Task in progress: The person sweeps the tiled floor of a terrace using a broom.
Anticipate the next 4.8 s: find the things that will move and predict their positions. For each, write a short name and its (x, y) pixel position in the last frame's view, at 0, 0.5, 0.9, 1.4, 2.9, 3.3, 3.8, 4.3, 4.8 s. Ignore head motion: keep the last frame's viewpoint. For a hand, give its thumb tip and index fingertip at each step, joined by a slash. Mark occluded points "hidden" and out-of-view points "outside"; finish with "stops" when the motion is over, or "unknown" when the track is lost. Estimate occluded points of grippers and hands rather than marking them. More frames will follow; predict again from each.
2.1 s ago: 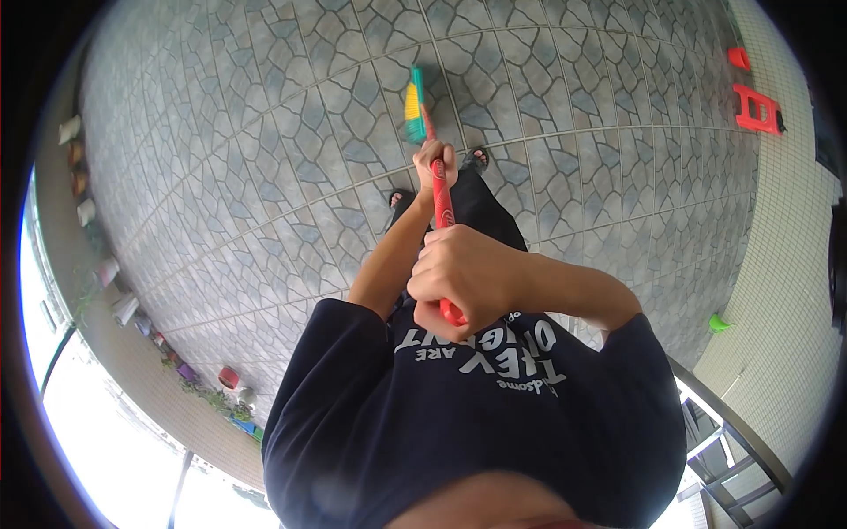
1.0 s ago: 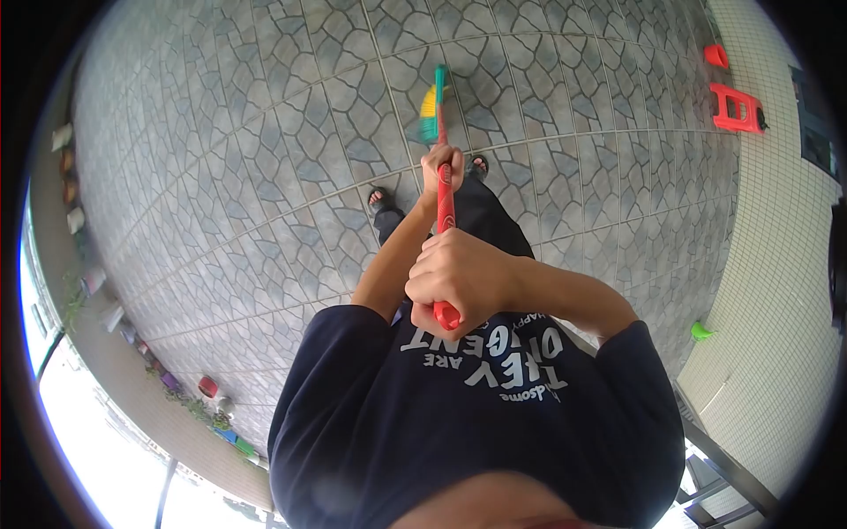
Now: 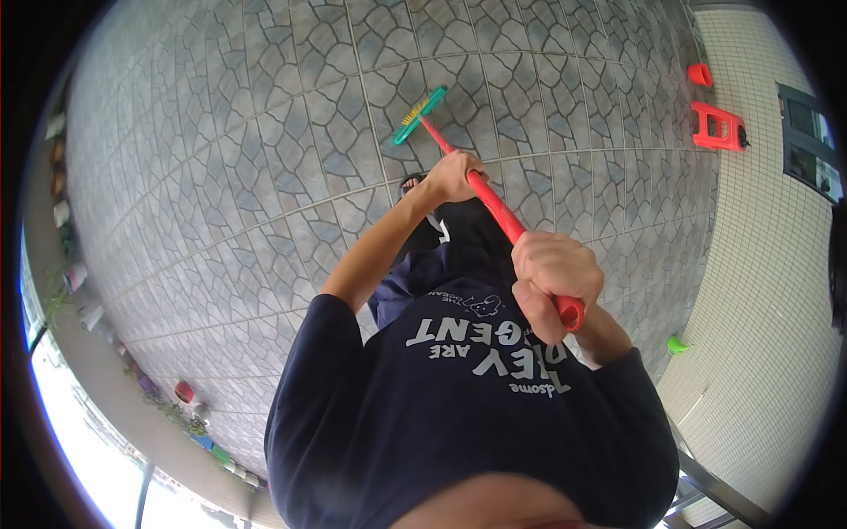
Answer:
broom with red handle and green head: (449, 151) (473, 155) (604, 153) (550, 171) (651, 139) (665, 130) (715, 154) (686, 155) (747, 153)
left hand: (481, 183)/(470, 180) (465, 170)/(459, 177) (570, 165)/(566, 171) (534, 180)/(527, 186) (626, 165)/(620, 166) (634, 144)/(632, 148) (680, 164)/(680, 171) (658, 161)/(657, 166) (719, 157)/(719, 162)
right hand: (522, 286)/(546, 297) (562, 242)/(578, 239) (669, 280)/(684, 272) (636, 238)/(646, 234) (729, 231)/(737, 230) (727, 191)/(732, 191) (768, 230)/(772, 224) (740, 208)/(745, 206) (783, 206)/(787, 205)

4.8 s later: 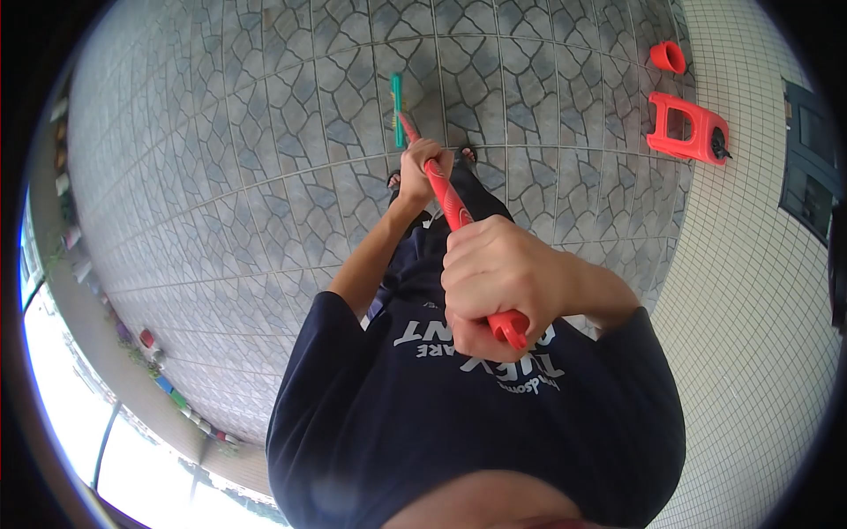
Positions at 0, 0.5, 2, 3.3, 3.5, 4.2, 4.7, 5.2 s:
broom with red handle and green head: (414, 138) (363, 169) (721, 175) (655, 117) (646, 117) (667, 143) (480, 151) (517, 133)
left hand: (444, 155)/(431, 165) (398, 173)/(388, 182) (698, 170)/(696, 163) (630, 139)/(627, 135) (618, 136)/(615, 132) (642, 156)/(638, 154) (468, 183)/(457, 189) (517, 153)/(505, 155)
right hand: (462, 312)/(492, 314) (401, 278)/(420, 277) (719, 171)/(717, 187) (632, 156)/(639, 151) (673, 174)/(673, 170) (650, 174)/(665, 188) (435, 323)/(454, 313) (450, 219)/(473, 234)

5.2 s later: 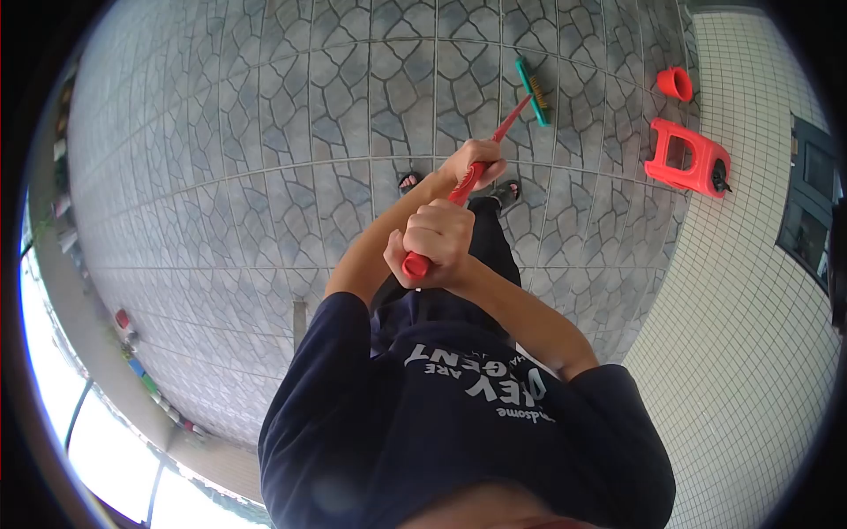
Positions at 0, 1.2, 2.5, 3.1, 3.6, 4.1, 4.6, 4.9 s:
broom with red handle and green head: (498, 136) (341, 168) (397, 38) (395, 17) outside outside (280, 13) (236, 21)
left hand: (498, 164)/(484, 165) (402, 187)/(387, 185) (430, 53)/(440, 71) (428, 22)/(440, 33) outside outside (299, 14)/(314, 1) (272, 13)/outside
right hand: (397, 235)/(423, 257) (371, 304)/(389, 310) (522, 34)/(552, 12) outside unknown

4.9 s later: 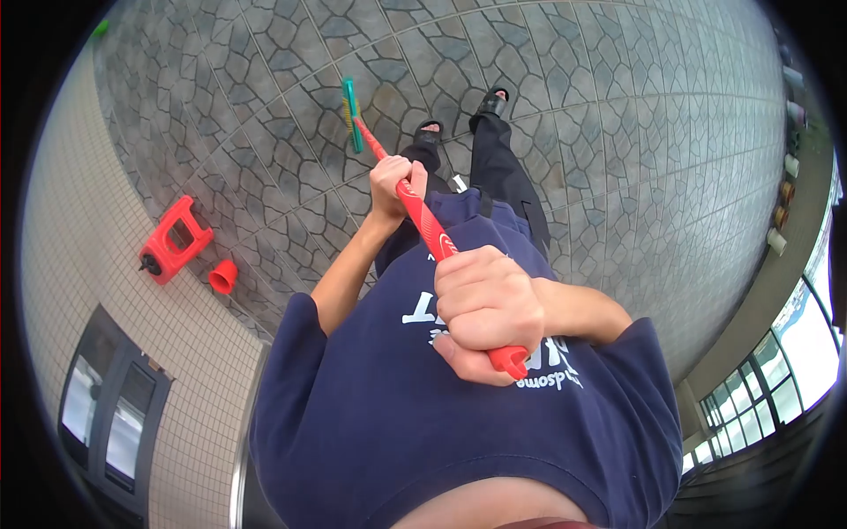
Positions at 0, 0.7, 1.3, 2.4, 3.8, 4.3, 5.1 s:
broom with red handle and green head: (381, 156) (448, 69) (342, 65) (343, 46) outside outside outside
left hand: (418, 162)/(404, 183) (467, 87)/(464, 109) (406, 60)/(403, 75) (381, 26)/(397, 39) outside outside outside
right hand: (441, 333)/(489, 328) (634, 161)/(669, 152) (470, 112)/(492, 75) outside outside outside outside

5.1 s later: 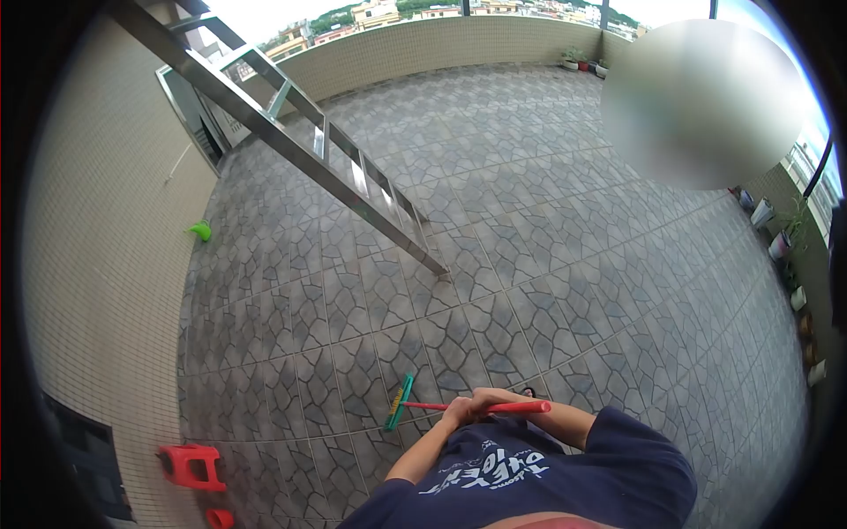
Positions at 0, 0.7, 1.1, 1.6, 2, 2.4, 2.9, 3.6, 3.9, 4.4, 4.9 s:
broom with red handle and green head: (441, 407) (598, 304) (632, 329) (624, 296) (601, 207) (570, 148) (550, 114) (528, 86) (523, 80) (536, 73) (550, 72)
left hand: (486, 416)/(478, 412) (600, 342)/(613, 332) (616, 277)/(616, 282) (582, 68)/(594, 70) (563, 55)/(571, 59) (543, 71)/(547, 76) (504, 22)/(509, 26) (491, 51)/(489, 54) (503, 36)/(505, 36) (515, 9)/(520, 9) (523, 6)/(526, 4)
right hand: (473, 415)/(477, 416) (600, 349)/(600, 352) (613, 353)/(612, 356) (602, 298)/(599, 299) (607, 209)/(605, 210) (576, 150)/(575, 151) (543, 109)/(544, 116) (530, 85)/(529, 86) (525, 80)/(524, 81) (538, 73)/(537, 73) (551, 72)/(551, 71)

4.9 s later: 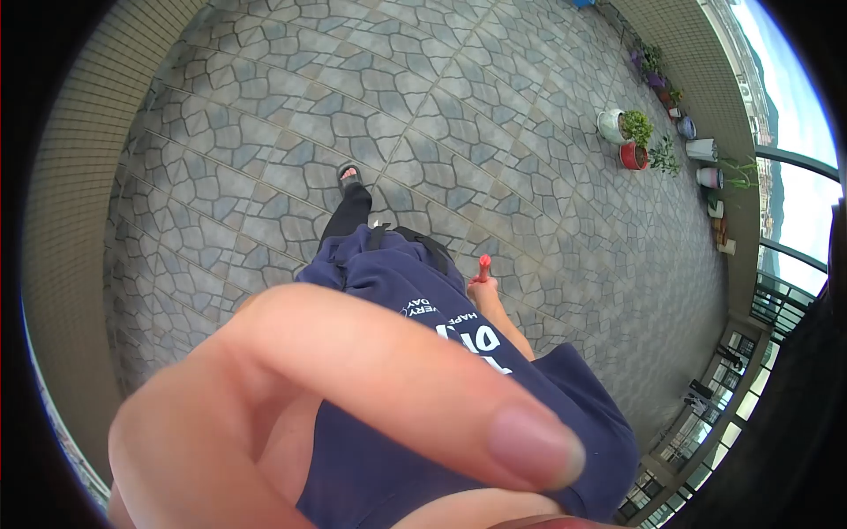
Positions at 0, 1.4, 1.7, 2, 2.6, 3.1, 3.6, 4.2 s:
broom with red handle and green head: (483, 275) outside outside outside outside outside outside outside
right hand: (487, 278)/(485, 276) outside outside outside outside outside unknown

